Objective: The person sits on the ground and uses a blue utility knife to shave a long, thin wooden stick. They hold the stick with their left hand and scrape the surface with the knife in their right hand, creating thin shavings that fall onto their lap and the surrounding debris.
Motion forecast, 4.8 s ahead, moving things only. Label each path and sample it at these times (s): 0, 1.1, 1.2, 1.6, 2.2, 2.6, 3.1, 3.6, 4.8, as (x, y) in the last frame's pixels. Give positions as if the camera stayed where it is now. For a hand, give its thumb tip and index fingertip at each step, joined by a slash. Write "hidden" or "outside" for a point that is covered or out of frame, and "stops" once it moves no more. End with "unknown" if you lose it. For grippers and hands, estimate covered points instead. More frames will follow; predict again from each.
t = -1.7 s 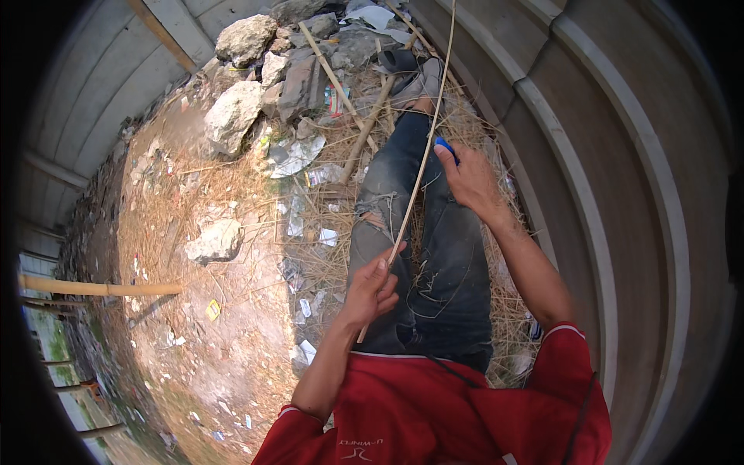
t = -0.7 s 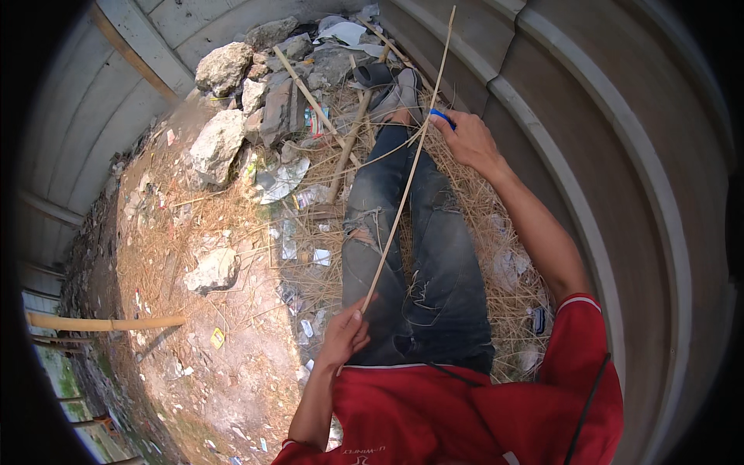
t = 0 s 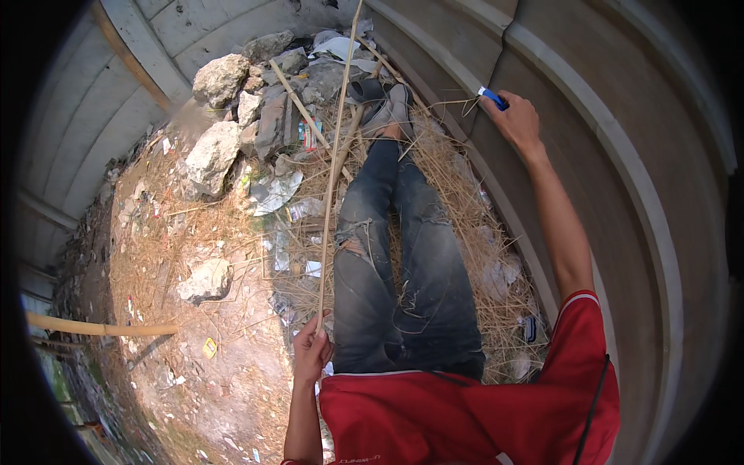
long thin wooden stick: (335, 157) (344, 162) (353, 162) (367, 165) (374, 171) (366, 168) (351, 181) (356, 176) (323, 181)
blue utility knife: (495, 99) (410, 224) (397, 247) (411, 243) (455, 196) (381, 244) (404, 229) (366, 244) (416, 136)
left hand: (323, 329)/(327, 312) (369, 251)/(371, 260) (371, 252)/(373, 259) (376, 254)/(379, 256) (362, 252)/(374, 236) (362, 257)/(370, 234) (351, 268)/(362, 247) (348, 269)/(357, 249) (344, 286)/(347, 270)
right hand: (484, 99)/(495, 101) (392, 257)/(381, 214) (386, 273)/(370, 230) (407, 244)/(396, 240) (426, 202)/(431, 188) (380, 247)/(396, 239) (398, 237)/(412, 238) (365, 247)/(380, 234) (400, 145)/(416, 139)

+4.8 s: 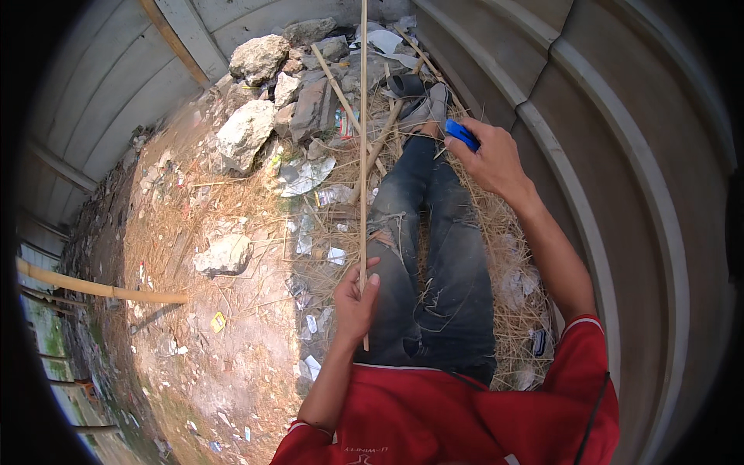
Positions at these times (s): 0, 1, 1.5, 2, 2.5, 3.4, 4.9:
long thin wooden stick: (363, 169) (374, 221) (400, 260) (399, 250) (396, 263) (400, 270) (408, 276)
blue utility knife: (463, 136) (446, 234) (463, 213) (420, 253) (429, 235) (449, 216) (476, 200)
left hand: (371, 276)/(375, 260) (382, 239)/(379, 211) (395, 271)/(395, 261) (396, 260)/(397, 247) (393, 271)/(402, 263) (394, 275)/(408, 274) (401, 283)/(415, 284)
right hand: (447, 142)/(461, 138) (447, 236)/(436, 225) (457, 221)/(456, 208) (412, 259)/(426, 252) (423, 238)/(438, 235) (441, 220)/(454, 214) (450, 213)/(459, 213)

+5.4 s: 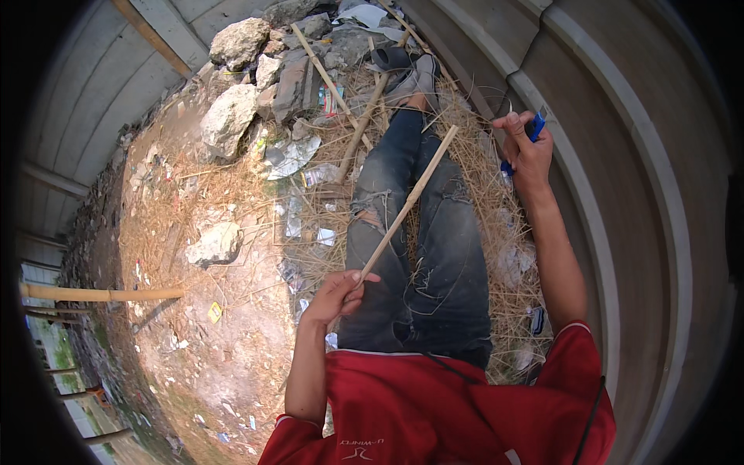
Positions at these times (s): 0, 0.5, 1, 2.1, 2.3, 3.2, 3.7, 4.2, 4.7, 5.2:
long thin wooden stick: (372, 262) (368, 253) (378, 259) (420, 126) (431, 130) (387, 147) (398, 159) (382, 164) stops
blue utility knife: (531, 134) (480, 148) (478, 159) (422, 170) (474, 110) (397, 210) (404, 201) (392, 232) (383, 263) (386, 262)
left hand: (359, 271)/(376, 280) (357, 259)/(377, 267) (376, 269)/(380, 256) (376, 249)/(380, 228) (369, 271)/(373, 249) (361, 258)/(383, 250) (362, 259)/(386, 255) (360, 257)/(381, 244) (356, 262)/(380, 253) (356, 267)/(378, 255)
right hand: (509, 114)/(508, 131) (453, 134)/(450, 131) (455, 139)/(452, 150) (388, 177)/(388, 170) (432, 101)/(430, 100) (379, 224)/(403, 207) (389, 225)/(410, 217) (385, 242)/(403, 234) (378, 262)/(394, 252) (380, 274)/(386, 257)

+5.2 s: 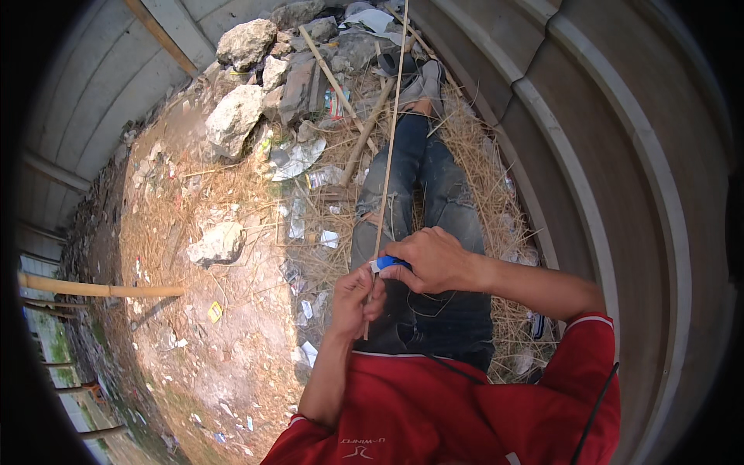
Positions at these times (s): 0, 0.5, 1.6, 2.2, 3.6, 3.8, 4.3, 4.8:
long thin wooden stick: (388, 165) (426, 175) (397, 149) (402, 153) (401, 149) (396, 147) (396, 152) (412, 157)
blue utility knife: (392, 263) (479, 77) (402, 238) (401, 252) (400, 248) (397, 249) (398, 257) (467, 120)
left hand: (362, 267)/(384, 256) (362, 311)/(382, 296) (391, 274)/(386, 249) (392, 271)/(386, 253) (390, 266)/(396, 252) (387, 266)/(390, 249) (389, 280)/(392, 262) (384, 300)/(387, 283)
right hand: (386, 275)/(391, 258) (465, 76)/(472, 93) (398, 241)/(415, 231) (396, 258)/(412, 248) (395, 253)/(410, 244) (390, 254)/(404, 243) (394, 257)/(406, 249) (455, 117)/(464, 129)

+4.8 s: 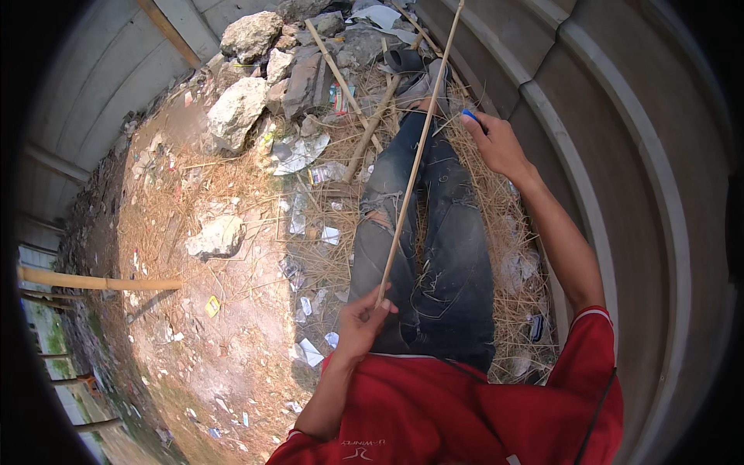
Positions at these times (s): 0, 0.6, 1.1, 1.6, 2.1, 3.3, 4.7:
long thin wooden stick: (418, 157) (389, 145) (394, 151) (390, 147) (403, 158) (459, 170) (449, 150)
blue utility knife: (475, 121) (397, 247) (405, 213) (392, 238) (414, 175) (530, 97) (489, 141)
left hand: (387, 301)/(390, 283) (388, 263)/(379, 240) (389, 281)/(378, 256) (387, 270)/(371, 243) (390, 284)/(378, 255) (370, 332)/(371, 310) (338, 313)/(343, 293)
right hand: (464, 118)/(472, 131) (391, 257)/(397, 244) (398, 223)/(411, 222) (385, 252)/(391, 240) (405, 185)/(418, 191) (533, 83)/(521, 100) (462, 131)/(450, 145)

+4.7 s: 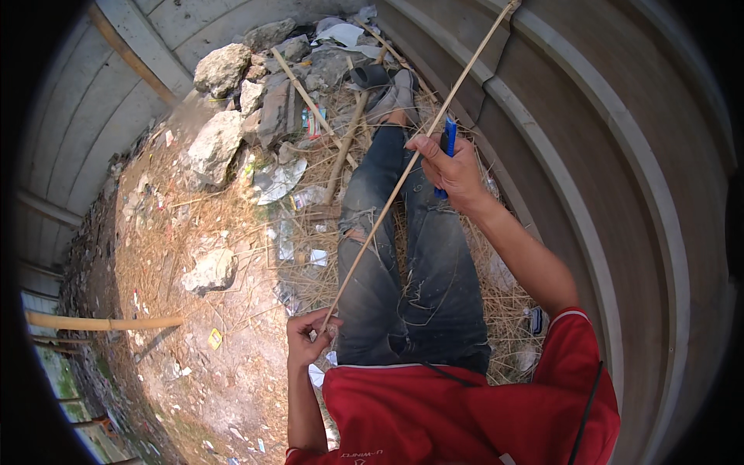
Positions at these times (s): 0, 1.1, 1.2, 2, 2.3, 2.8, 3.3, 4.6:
long thin wooden stick: (413, 160) (367, 217) (367, 216) (373, 236) (370, 229) (373, 230) (383, 195) (361, 174)
blue utility knife: (448, 145) (388, 216) (388, 216) (437, 125) (402, 186) (425, 153) (393, 209) (368, 224)
left hand: (330, 331)/(333, 311) (358, 272)/(359, 262) (358, 272)/(360, 261) (352, 300)/(353, 290) (350, 296)/(352, 285) (352, 298)/(356, 289) (360, 282)/(365, 274) (351, 278)/(351, 260)
right hand: (419, 140)/(411, 156) (376, 232)/(395, 224) (375, 235)/(393, 226) (420, 132)/(434, 145) (396, 195)/(416, 192) (412, 157)/(428, 154) (373, 207)/(382, 217) (349, 239)/(369, 231)

